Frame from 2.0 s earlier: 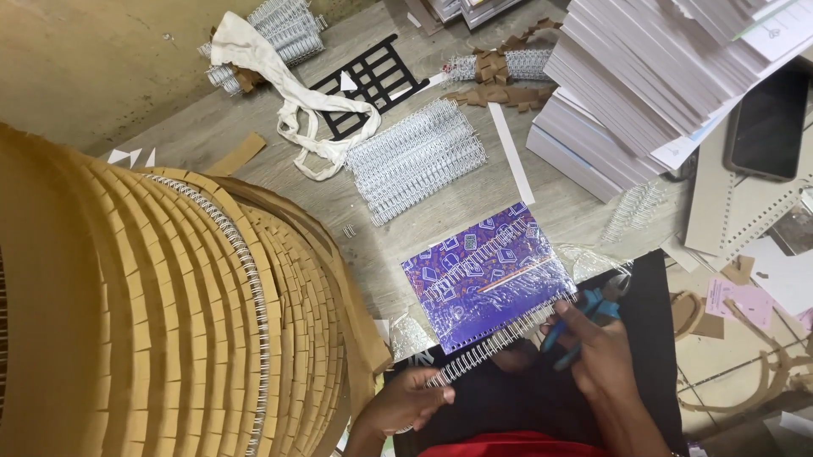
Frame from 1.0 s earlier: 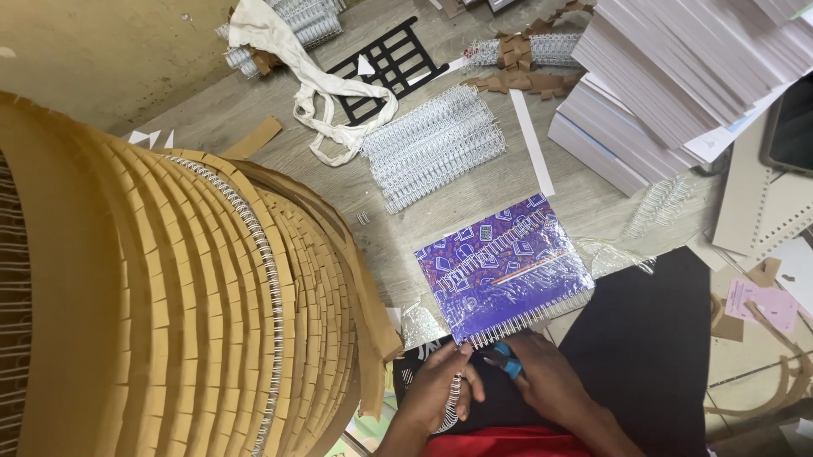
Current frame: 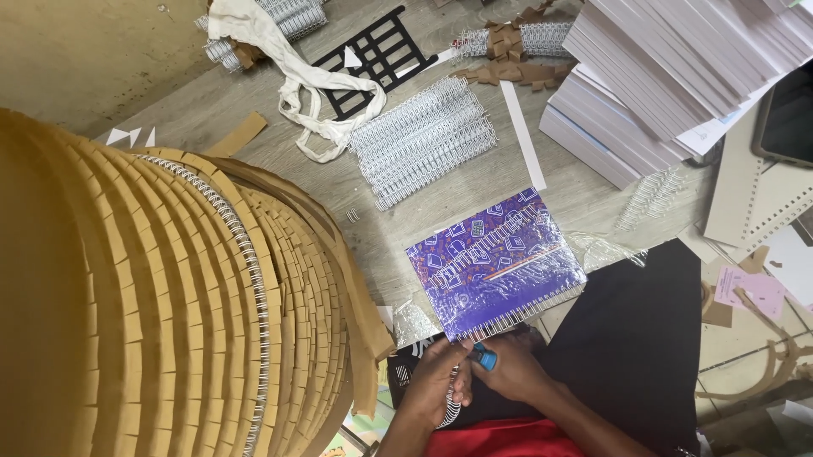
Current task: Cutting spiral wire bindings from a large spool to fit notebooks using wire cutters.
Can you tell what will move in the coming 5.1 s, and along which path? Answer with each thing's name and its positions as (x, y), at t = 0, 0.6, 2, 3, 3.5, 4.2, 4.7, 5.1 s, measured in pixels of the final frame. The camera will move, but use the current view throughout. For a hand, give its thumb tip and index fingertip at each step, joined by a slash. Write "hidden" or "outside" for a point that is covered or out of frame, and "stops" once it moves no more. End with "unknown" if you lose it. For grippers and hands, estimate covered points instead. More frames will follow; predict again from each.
blue-handled wire cutters: (483, 357) (594, 315) (565, 282) (498, 344) (619, 296) (598, 294) (514, 348) (487, 355)
long spiral wire strand: (452, 394) (459, 397) (446, 332) (412, 358) (477, 381) (453, 344) (446, 385) (448, 384)
cut spiral wire piece: (521, 314) (518, 316) (500, 268) (477, 237) stops
left hand: (474, 342)/(476, 354) (468, 341)/(462, 345) (474, 311)/(463, 280) (476, 330)/(499, 305) (458, 414)/(467, 433) (449, 342)/(438, 376) (458, 341)/(476, 376) (463, 345)/(465, 353)
right hand: (472, 357)/(484, 372) (569, 300)/(570, 303) (550, 265)/(527, 257) (466, 361)/(471, 357) (585, 291)/(593, 285) (567, 291)/(581, 288) (518, 357)/(507, 344) (497, 366)/(496, 362)

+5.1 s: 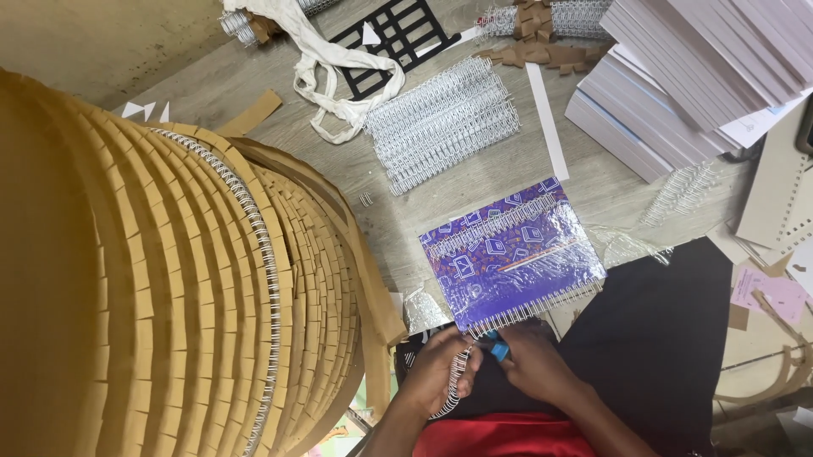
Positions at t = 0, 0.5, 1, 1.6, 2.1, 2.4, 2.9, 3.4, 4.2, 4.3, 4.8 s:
blue-handled wire cutters: (495, 347) (494, 349) (620, 305) (611, 301) (632, 305) (593, 273) (564, 250) (531, 342) (622, 303) (616, 301) (619, 309)
long spiral wire strand: (456, 374) (454, 394) (452, 395) (463, 398) (444, 335) (434, 297) (433, 297) (498, 352) (443, 353) (445, 350) (466, 334)
cut spiral wire piece: hidden (536, 307) (532, 310) (530, 307) (524, 302) (495, 261) (494, 235) stops
left hand: (473, 337)/(474, 344) (484, 336)/(459, 325) (482, 337)/(473, 344) (483, 329)/(471, 326) (472, 325)/(473, 298) (460, 281)/(462, 263) (458, 284)/(445, 254) (518, 367)/(509, 341) (452, 363)/(461, 360) (447, 355)/(451, 342) (470, 330)/(453, 365)
right hand: (505, 358)/(504, 354) (480, 346)/(494, 361) (596, 284)/(597, 291) (579, 281)/(585, 286) (602, 284)/(592, 284) (570, 260)/(548, 251) (537, 242)/(522, 237) (497, 358)/(496, 351) (585, 294)/(598, 294) (583, 292)/(597, 292) (600, 290)/(587, 304)

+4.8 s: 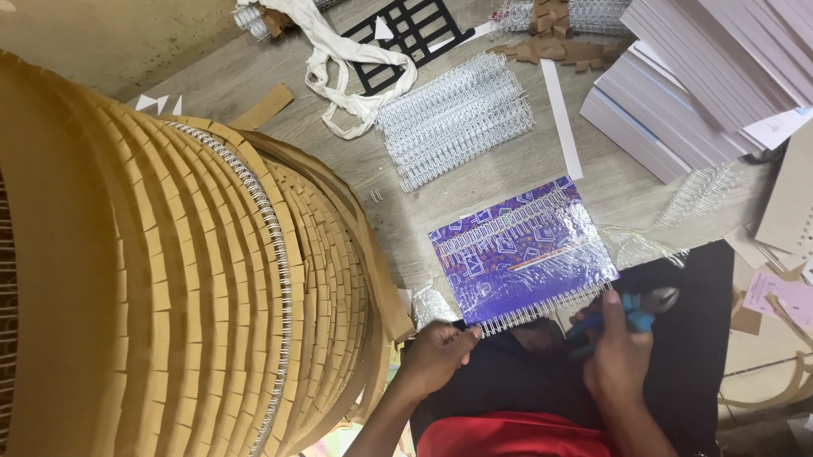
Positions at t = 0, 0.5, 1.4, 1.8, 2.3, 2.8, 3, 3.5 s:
blue-handled wire cutters: (631, 311) (510, 343) (505, 349) (600, 318) (622, 298) (636, 308) (625, 285) (587, 273)
long spiral wire strand: (475, 333) (463, 361) (462, 386) (462, 376) (462, 383) (467, 330) (445, 352) (444, 349)
cut spiral wire piece: hidden hidden (549, 307) (544, 307) (541, 307) (533, 318) (531, 276) (512, 248)
left hand: (479, 328)/(462, 364) (479, 325)/(464, 377) (496, 336)/(494, 343) (491, 337)/(494, 335) (485, 330)/(479, 341) (475, 329)/(486, 317) (467, 291)/(473, 274) (452, 278)/(462, 263)
right hand: (613, 292)/(598, 306) (515, 351)/(510, 346) (496, 349)/(506, 361) (568, 308)/(562, 310) (601, 278)/(600, 281) (608, 291)/(592, 286) (604, 275)/(585, 268) (560, 265)/(548, 244)

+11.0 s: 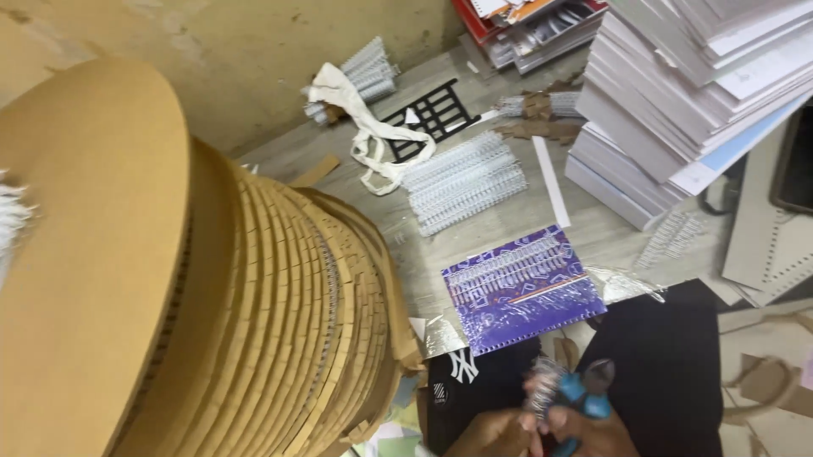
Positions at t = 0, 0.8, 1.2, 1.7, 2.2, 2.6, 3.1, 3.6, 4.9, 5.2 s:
blue-handled wire cutters: (587, 396) (617, 329) (614, 332) (616, 332) (524, 374) (511, 377) (506, 380) (505, 380) (571, 297) (517, 357)
long spiral wire strand: (541, 394) (468, 386) (468, 366) (468, 358) (464, 379) (468, 385) (470, 387) (466, 406) (454, 365) (421, 376)
cut spiral wire piece: hidden hidden hidden hidden hidden hidden hidden (543, 336) (509, 288) (510, 288)
left hand: (530, 416)/(536, 451) (467, 406)/(471, 416) (470, 370)/(469, 392) (473, 361)/(447, 394) (478, 343)/(497, 366) (479, 345)/(483, 351) (478, 347)/(477, 349) (496, 357)/(490, 361) (457, 302)/(455, 286) (491, 336)/(512, 337)
right hand: (553, 414)/(531, 385) (588, 319)/(604, 321) (583, 323)/(601, 319) (601, 313)/(600, 321) (514, 378)/(517, 375) (512, 387)/(508, 379) (502, 387)/(509, 389) (495, 380)/(507, 392) (553, 287)/(537, 281) (487, 368)/(495, 370)

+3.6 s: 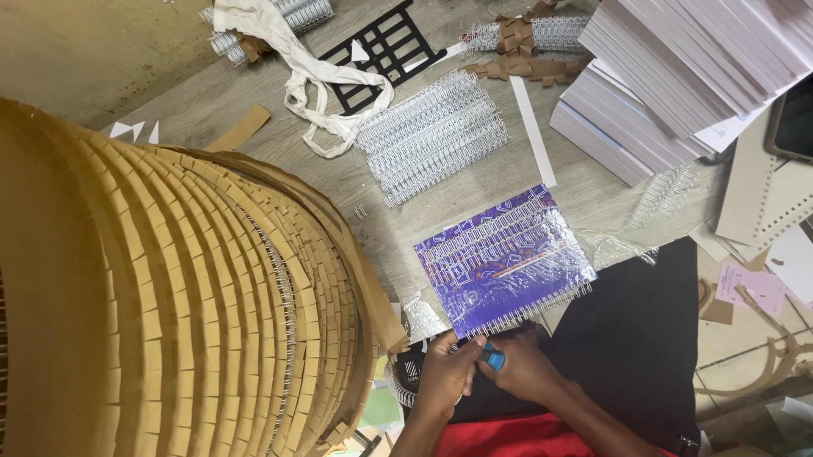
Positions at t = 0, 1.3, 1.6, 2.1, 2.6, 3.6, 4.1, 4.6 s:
blue-handled wire cutters: (490, 355) (575, 275) (510, 341) (619, 297) (607, 296) (493, 354) (490, 356) (616, 302)
long spiral wire strand: (456, 396) (444, 363) (411, 387) (474, 376) (458, 341) (455, 380) (457, 401) (465, 393)
cut spiral wire piece: (533, 311) (496, 263) stops
left hand: (485, 340)/(476, 341) (442, 290)/(435, 267) (490, 333)/(509, 325) (460, 396)/(458, 418) (462, 339)/(454, 371) (467, 343)/(474, 352) (483, 339)/(484, 347) (481, 341)/(476, 346)
right hand: (480, 357)/(494, 368) (556, 266)/(532, 257) (479, 356)/(487, 358) (583, 290)/(595, 291) (577, 286)/(583, 293) (483, 364)/(497, 365) (483, 353)/(490, 367) (589, 286)/(591, 291)

